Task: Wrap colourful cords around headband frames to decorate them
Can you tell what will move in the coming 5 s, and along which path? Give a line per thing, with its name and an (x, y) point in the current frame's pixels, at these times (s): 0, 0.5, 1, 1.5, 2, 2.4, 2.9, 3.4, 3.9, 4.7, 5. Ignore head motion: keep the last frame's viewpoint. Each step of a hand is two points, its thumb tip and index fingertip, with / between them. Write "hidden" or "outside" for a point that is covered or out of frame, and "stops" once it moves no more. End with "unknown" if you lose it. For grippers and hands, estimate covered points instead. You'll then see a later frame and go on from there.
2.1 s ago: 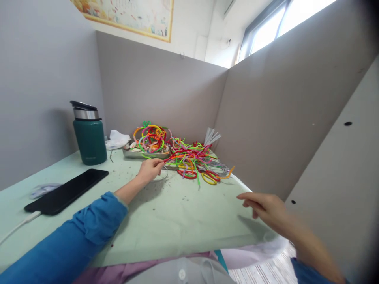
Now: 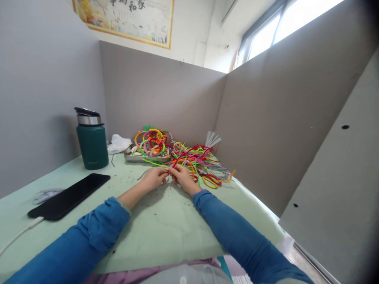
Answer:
red fuzzy cord: (185, 155) (187, 156) (187, 158) (187, 161) (192, 160) (185, 160) (178, 159) (196, 152) (196, 154) (196, 171) (198, 174)
thin grey headband frame: (144, 173) (166, 171) (167, 172) (167, 178) (165, 167) (160, 174) (159, 169) (162, 168) (166, 173) (144, 171) (144, 171)
left hand: (168, 174)/(167, 181) (169, 173)/(166, 178) (170, 174)/(167, 179) (167, 176)/(162, 179) (159, 167)/(158, 169) (160, 162)/(161, 155) (159, 162)/(159, 154) (161, 163)/(158, 162) (165, 177)/(167, 180) stops
right hand: (170, 168)/(172, 172) (172, 165)/(173, 171) (172, 166)/(173, 172) (173, 166)/(174, 172) (179, 162)/(179, 168) (172, 166)/(169, 170) (161, 175)/(159, 180) (168, 170)/(170, 171) (171, 169)/(169, 170) (169, 171)/(166, 172) (169, 172)/(166, 172)

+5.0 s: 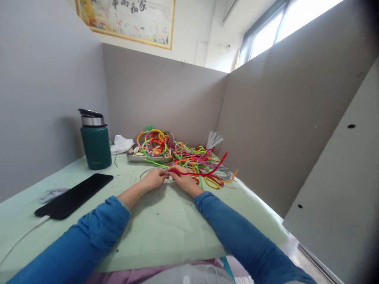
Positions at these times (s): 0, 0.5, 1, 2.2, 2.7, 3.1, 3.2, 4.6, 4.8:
red fuzzy cord: (200, 174) (187, 185) (173, 220) (189, 210) (188, 214) (187, 213) (187, 212) (199, 211) (200, 213)
thin grey headband frame: (146, 171) (146, 172) (166, 171) (167, 168) (168, 167) (168, 166) (168, 166) (165, 169) (165, 168)
left hand: (168, 177)/(167, 181) (167, 175)/(169, 176) (167, 172)/(168, 174) (168, 171)/(167, 172) (168, 169)/(170, 169) (169, 168)/(168, 169) (169, 167)/(168, 169) (167, 171)/(167, 174) (169, 169)/(167, 172)

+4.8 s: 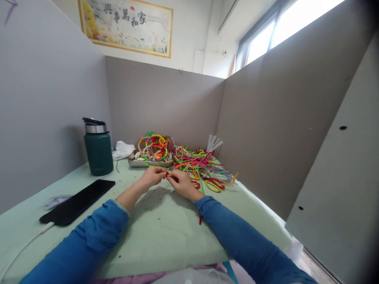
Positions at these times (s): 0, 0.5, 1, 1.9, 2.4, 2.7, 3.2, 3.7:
red fuzzy cord: (200, 217) (201, 218) (196, 199) (195, 201) (196, 201) (196, 200) (210, 225) (209, 226)
thin grey headband frame: (165, 173) (166, 171) (168, 175) (168, 173) (169, 174) (168, 175) (144, 177) (144, 177)

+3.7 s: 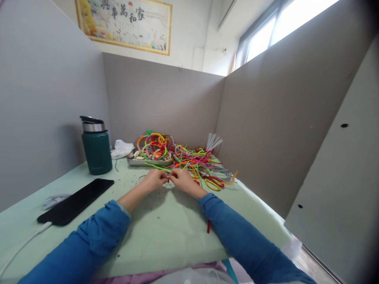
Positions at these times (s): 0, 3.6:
red fuzzy cord: (208, 225) (184, 220)
right hand: (171, 176)/(170, 179) (292, 131)/(285, 123)

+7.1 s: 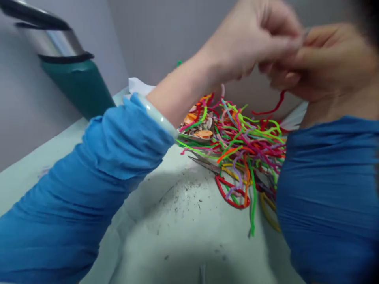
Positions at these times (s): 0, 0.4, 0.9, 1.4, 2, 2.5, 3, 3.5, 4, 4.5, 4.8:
red fuzzy cord: (280, 101) (255, 131) (281, 161) (230, 213) (263, 211) (277, 217) (268, 239) (260, 239) stops
thin grey headband frame: (304, 35) (205, 88) (241, 93) (199, 165) (163, 166) (163, 167) (165, 167) (167, 168) (167, 173) stops
left hand: (291, 52)/(290, 55) (238, 119)/(241, 121) (268, 141)/(261, 142) (215, 187)/(212, 184) (202, 180)/(202, 181) (202, 178)/(202, 178) (205, 181)/(203, 180) (206, 184)/(205, 181) (206, 185)/(204, 183) (206, 185)/(205, 185) (207, 186)/(207, 186)
right hand: (279, 58)/(275, 63) (242, 115)/(248, 119) (273, 140)/(269, 149) (224, 180)/(222, 179) (210, 193)/(209, 192) (212, 199)/(208, 196) (208, 197)/(206, 198) (215, 192)/(210, 188) (215, 193)/(209, 187) (212, 191)/(210, 188) (212, 188)/(210, 187)

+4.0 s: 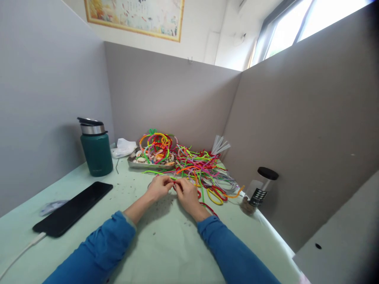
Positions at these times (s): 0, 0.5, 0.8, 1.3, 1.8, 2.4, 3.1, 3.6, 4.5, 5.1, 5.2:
red fuzzy cord: (205, 204) (206, 205) (205, 204) (204, 204) (205, 204) (204, 204) (204, 203) (188, 183) (203, 176) (199, 178) (199, 178)
thin grey headband frame: (151, 181) (151, 182) (151, 181) (151, 182) (151, 181) (149, 180) (162, 176) (166, 183) (166, 167) (157, 178) (157, 178)
left hand: (173, 184)/(173, 186) (173, 185)/(173, 187) (173, 184)/(174, 186) (173, 182)/(173, 185) (173, 185)/(174, 187) (172, 181)/(172, 183) (174, 183)/(175, 185) (168, 174)/(168, 175) (174, 186)/(177, 187) (173, 190)/(175, 193) (173, 190)/(175, 193)
right hand: (177, 185)/(174, 184) (176, 186)/(176, 187) (176, 185)/(176, 186) (177, 183)/(174, 182) (176, 185)/(175, 186) (175, 185)/(175, 184) (178, 184)/(177, 186) (171, 189)/(169, 187) (183, 177)/(180, 184) (178, 183)/(176, 186) (177, 182)/(175, 185)

